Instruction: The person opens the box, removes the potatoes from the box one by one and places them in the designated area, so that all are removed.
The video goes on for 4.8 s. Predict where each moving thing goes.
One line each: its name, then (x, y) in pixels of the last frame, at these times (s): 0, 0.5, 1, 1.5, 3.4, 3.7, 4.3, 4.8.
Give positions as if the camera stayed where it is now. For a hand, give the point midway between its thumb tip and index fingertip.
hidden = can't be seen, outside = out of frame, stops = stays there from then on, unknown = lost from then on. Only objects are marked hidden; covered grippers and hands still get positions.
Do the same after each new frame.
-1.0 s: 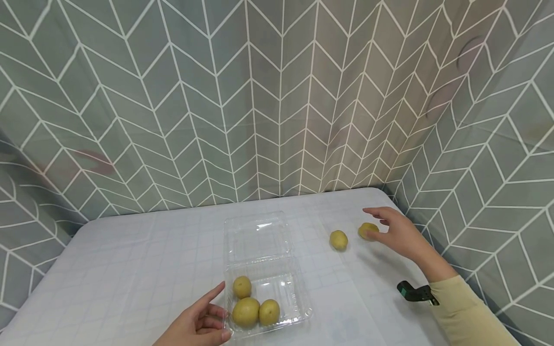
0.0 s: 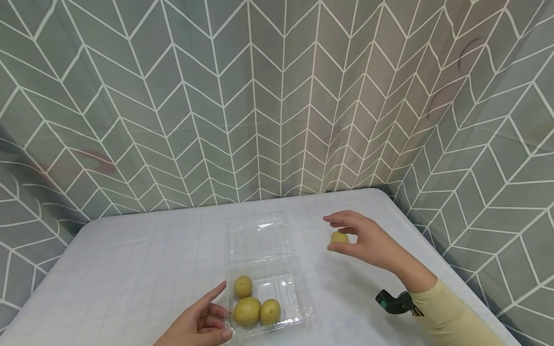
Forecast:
small yellow potato: (270, 311) (270, 311) (270, 311) (270, 311) (269, 312) (269, 311) (271, 305) (269, 295)
right hand: (326, 237) (306, 250) (289, 267) (279, 283) (263, 317) (261, 318) (263, 312) (263, 301)

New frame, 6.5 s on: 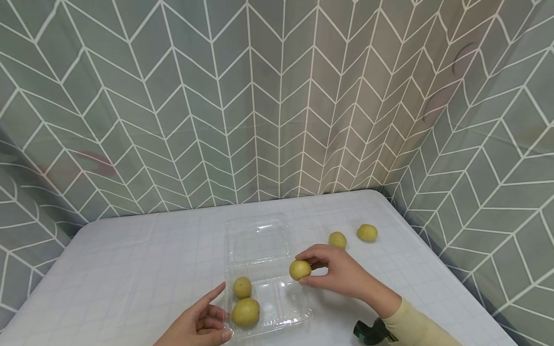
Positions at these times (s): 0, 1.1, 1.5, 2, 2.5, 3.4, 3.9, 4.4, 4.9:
small yellow potato: (300, 270) (325, 268) (327, 268) (330, 271) (330, 275) (331, 278) stops
right hand: (297, 275) (323, 272) (327, 273) (330, 275) (330, 279) (329, 282) (329, 282) (331, 280) (333, 271)

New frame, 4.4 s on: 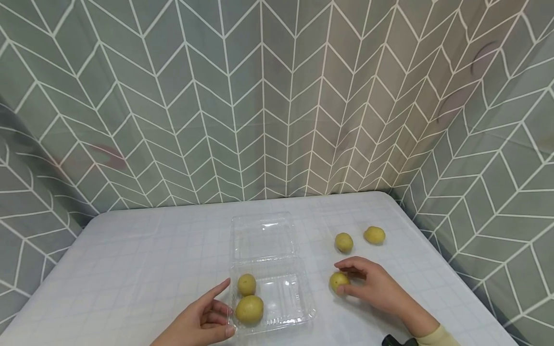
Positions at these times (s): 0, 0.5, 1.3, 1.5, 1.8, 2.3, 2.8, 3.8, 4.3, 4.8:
right hand: (337, 281) (339, 272) (325, 271) (317, 272) (305, 274) (285, 281) (266, 289) (242, 314) (244, 321) (245, 321)

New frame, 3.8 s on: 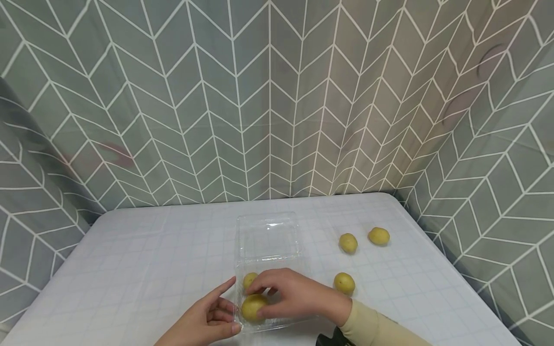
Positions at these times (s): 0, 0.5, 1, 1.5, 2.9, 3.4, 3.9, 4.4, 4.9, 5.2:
large oval yellow potato: (255, 309) (255, 309) (256, 310) (261, 301) (302, 269) (321, 264) (340, 261) (360, 261) (371, 265) (373, 267)
right hand: (248, 311) (250, 319) (250, 319) (255, 310) (299, 276) (317, 272) (337, 268) (356, 265) (367, 269) (370, 270)

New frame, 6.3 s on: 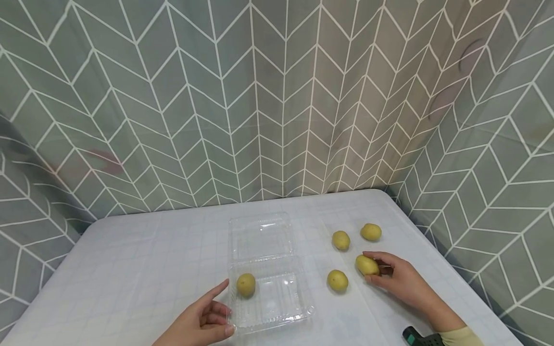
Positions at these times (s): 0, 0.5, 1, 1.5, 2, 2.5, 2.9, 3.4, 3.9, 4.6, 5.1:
right hand: (364, 268) (364, 269) (365, 267) (370, 257) (360, 243) (337, 239) (312, 242) (283, 252) (265, 260) (246, 270) (240, 283)

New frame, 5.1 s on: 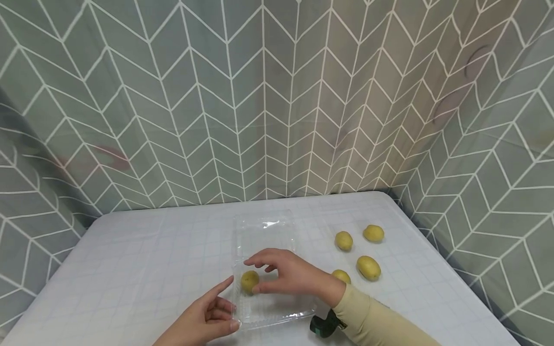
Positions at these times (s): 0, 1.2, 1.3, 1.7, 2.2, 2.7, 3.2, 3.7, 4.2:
small round yellow potato: (250, 282) (251, 291) (250, 290) (256, 279) (269, 268) (288, 260) (305, 254) (321, 251) (342, 248)
right hand: (246, 280) (243, 297) (243, 296) (249, 284) (263, 273) (282, 264) (300, 259) (317, 254) (338, 251)

